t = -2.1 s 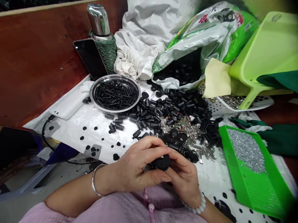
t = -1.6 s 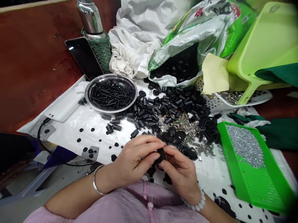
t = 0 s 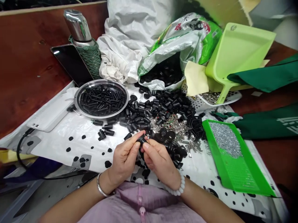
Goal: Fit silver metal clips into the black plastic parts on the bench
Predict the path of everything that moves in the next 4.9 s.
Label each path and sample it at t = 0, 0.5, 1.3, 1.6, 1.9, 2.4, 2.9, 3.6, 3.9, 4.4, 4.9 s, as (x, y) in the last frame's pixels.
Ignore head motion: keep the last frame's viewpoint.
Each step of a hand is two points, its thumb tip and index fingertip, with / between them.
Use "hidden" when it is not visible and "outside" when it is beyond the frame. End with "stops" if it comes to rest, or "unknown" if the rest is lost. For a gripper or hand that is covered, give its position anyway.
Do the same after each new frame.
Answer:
silver metal clip: hidden hidden hidden hidden hidden hidden hidden hidden hidden (184, 122) (177, 147)
left hand: (138, 145)/(143, 132) (141, 148)/(146, 134) (139, 140)/(143, 129) (141, 136)/(145, 126) (143, 135)/(147, 126) (143, 134)/(148, 127) (143, 133)/(148, 126) (137, 131)/(141, 123) (140, 132)/(144, 124) (141, 131)/(145, 124) (170, 148)/(178, 144)
right hand: (144, 142)/(142, 152) (193, 138)/(186, 136) (187, 124)/(184, 126) (168, 120)/(164, 115) (165, 123)/(160, 115) (166, 121)/(162, 115) (166, 121)/(165, 117) (177, 121)/(175, 120) (180, 129)/(178, 130) (186, 122)/(182, 122) (181, 148)/(178, 151)

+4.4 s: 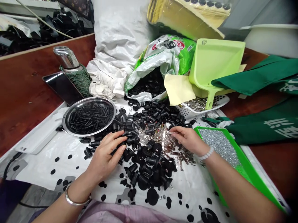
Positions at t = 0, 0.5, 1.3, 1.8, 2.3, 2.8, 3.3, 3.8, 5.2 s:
silver metal clip: (170, 133) (155, 163) (152, 162) (161, 159) (170, 156) (154, 165) (148, 177) (145, 173) (141, 177)
round black plastic cap: hidden hidden hidden (138, 103) (137, 114) (141, 162) (142, 170) (145, 173) (138, 178)
left hand: (123, 147)/(127, 139) (148, 165)/(155, 159) (146, 164)/(149, 162) (139, 104)/(137, 101) (141, 108)/(140, 108) (140, 163)/(148, 153) (142, 172)/(149, 159) (145, 175)/(149, 164) (134, 176)/(132, 188)
right hand: (172, 133)/(170, 133) (158, 164)/(156, 168) (162, 166)/(155, 161) unknown

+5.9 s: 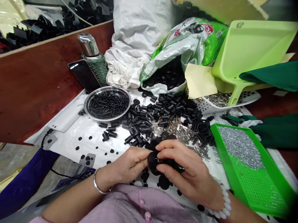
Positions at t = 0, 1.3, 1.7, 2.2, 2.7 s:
silver metal clip: (157, 161) (183, 156) (182, 159) (177, 157) (179, 159)
round black plastic cap: (153, 162) (180, 156) (178, 158) (175, 157) (176, 160)
left hand: (152, 159)/(154, 167) (175, 164)/(181, 145) (169, 164)/(180, 148) (167, 156)/(172, 159) (166, 155)/(173, 157)
right hand: (162, 165)/(159, 158) (190, 159)/(188, 160) (187, 158)/(186, 161) (177, 168)/(179, 150) (178, 167)/(174, 152)

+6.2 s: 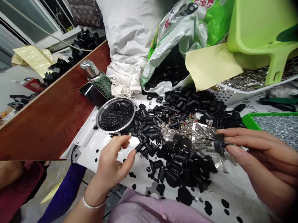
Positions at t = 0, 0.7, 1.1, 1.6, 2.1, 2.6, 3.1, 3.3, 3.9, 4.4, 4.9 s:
silver metal clip: (215, 141) (191, 147) (170, 160) (171, 164) (172, 168) hidden hidden hidden hidden hidden hidden
round black plastic cap: (219, 144) (196, 150) (174, 164) (166, 166) (168, 168) (166, 165) (159, 167) (158, 166) (159, 163) (156, 144) (151, 139)
black plastic sleeve: hidden (134, 148) (153, 155) (161, 164) (161, 165) (159, 165) (154, 168) (152, 167) (153, 163) (152, 145) (147, 143)
left hand: (131, 149)/(131, 139) (136, 150)/(136, 145) (153, 155)/(155, 150) (159, 163)/(168, 158) (161, 167)/(164, 159) (161, 173)/(163, 167) (156, 172)/(159, 169) (153, 170)/(157, 162) (153, 167)/(157, 160) (154, 149)/(156, 141) (151, 145)/(152, 134)
right hand: (228, 148)/(229, 146) (203, 153)/(200, 150) (186, 169)/(180, 163) (175, 173)/(168, 167) (179, 171)/(170, 167) (175, 173)/(165, 153) (163, 177)/(153, 161) (158, 177)/(155, 155) (158, 176)/(157, 155) (220, 133)/(216, 128) (189, 127)/(190, 126)

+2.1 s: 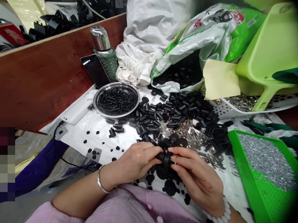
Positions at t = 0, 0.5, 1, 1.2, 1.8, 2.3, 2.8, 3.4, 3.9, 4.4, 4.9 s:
round black plastic cap: (167, 161) (167, 159) (159, 159) (160, 158) (160, 156) (157, 138) (154, 132) hidden hidden hidden hidden
black plastic sleeve: (160, 157) (159, 158) (153, 159) (154, 157) (154, 154) (153, 138) (149, 135) hidden hidden hidden hidden
silver metal clip: hidden hidden hidden hidden hidden hidden hidden (187, 139) (186, 155) (201, 152) (198, 146)
left hand: (160, 160)/(163, 152) (161, 164)/(161, 159) (155, 163)/(156, 161) (154, 161)/(156, 155) (153, 158)/(157, 152) (154, 142)/(157, 135) (153, 137)/(156, 127) (165, 146)/(168, 138) (181, 154)/(179, 158) (159, 100)/(155, 96) (170, 101)/(168, 106)
right hand: (177, 165)/(171, 161) (174, 166)/(170, 147) (163, 168)/(157, 153) (160, 168)/(160, 147) (158, 167)/(160, 148) (215, 139)/(212, 135) (186, 129)/(187, 128) (191, 142)/(188, 143) (197, 161)/(193, 150) (210, 158)/(205, 152) (206, 154)/(203, 148)

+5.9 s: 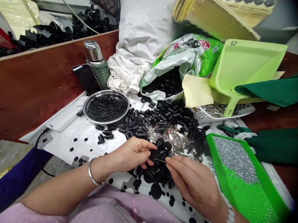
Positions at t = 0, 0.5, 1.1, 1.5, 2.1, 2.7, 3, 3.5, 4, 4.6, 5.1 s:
silver metal clip: (161, 160) (158, 158) (158, 156) (157, 157) (157, 158) (152, 159) (155, 161) (153, 163) (174, 156) (174, 158) (159, 161)
round black plastic cap: (153, 155) (152, 154) (155, 154) (153, 158) (154, 158) (150, 160) (151, 162) (149, 163) (167, 155) (167, 157) (156, 161)
black plastic sleeve: hidden hidden hidden hidden hidden hidden hidden hidden hidden (101, 139) (109, 147)
left hand: (152, 156)/(160, 149) (150, 155)/(158, 156) (154, 162)/(159, 148) (153, 163)/(153, 166) (148, 157)/(149, 161) (144, 156)/(146, 163) (145, 158)/(151, 160) (145, 160)/(148, 163) (109, 139)/(110, 133) (101, 142)/(99, 141) (108, 151)/(109, 144)
right hand: (174, 167)/(165, 161) (168, 168)/(162, 162) (160, 157)/(158, 157) (159, 160)/(156, 159) (156, 165)/(151, 147) (147, 170)/(147, 150) (153, 170)/(154, 149) (155, 167)/(151, 161) (171, 161)/(170, 155) (171, 163)/(170, 157) (161, 164)/(158, 160)

